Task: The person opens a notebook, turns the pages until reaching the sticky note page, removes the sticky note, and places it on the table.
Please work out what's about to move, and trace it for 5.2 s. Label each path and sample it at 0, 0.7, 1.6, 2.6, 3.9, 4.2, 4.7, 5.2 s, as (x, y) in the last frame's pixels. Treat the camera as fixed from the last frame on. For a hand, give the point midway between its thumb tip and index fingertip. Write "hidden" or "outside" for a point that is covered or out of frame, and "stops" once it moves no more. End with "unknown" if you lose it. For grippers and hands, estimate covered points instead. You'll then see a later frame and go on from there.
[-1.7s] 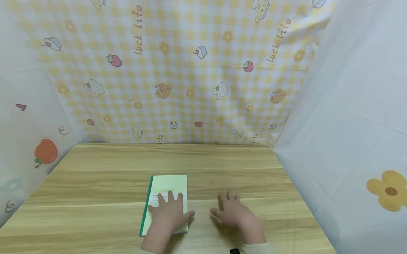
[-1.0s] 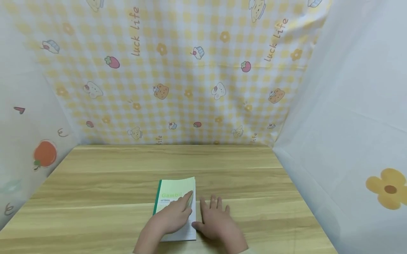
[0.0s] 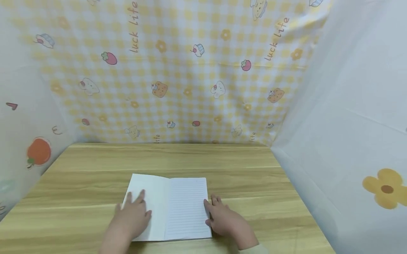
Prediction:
left hand: (150, 209) (179, 212) (161, 208) (169, 209) (162, 220) (170, 218) (170, 220) unknown

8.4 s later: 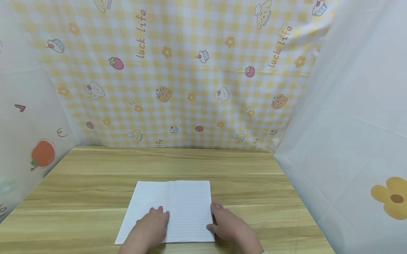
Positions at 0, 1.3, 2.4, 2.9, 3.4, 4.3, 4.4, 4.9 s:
left hand: (165, 222) (174, 232) (157, 201) (163, 233) (166, 226) stops

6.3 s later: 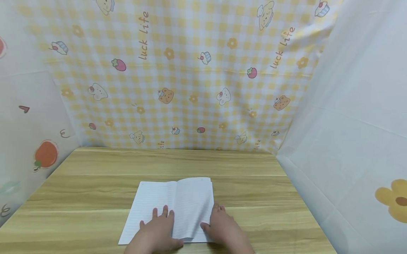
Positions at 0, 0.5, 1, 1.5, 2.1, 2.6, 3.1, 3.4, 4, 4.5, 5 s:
left hand: (175, 230) (172, 225) (164, 205) (160, 230) (168, 241) (170, 231) stops

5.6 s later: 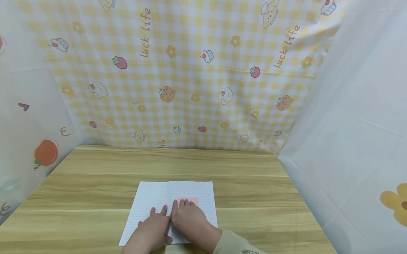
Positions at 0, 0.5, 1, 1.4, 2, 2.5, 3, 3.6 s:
pink sticky note: (189, 202) (189, 202) (188, 201) (184, 198) (224, 183) (240, 191) (241, 194) (245, 195)
right hand: (175, 212) (178, 209) (180, 207) (184, 204) (227, 190) (243, 195) (240, 199) (227, 202)

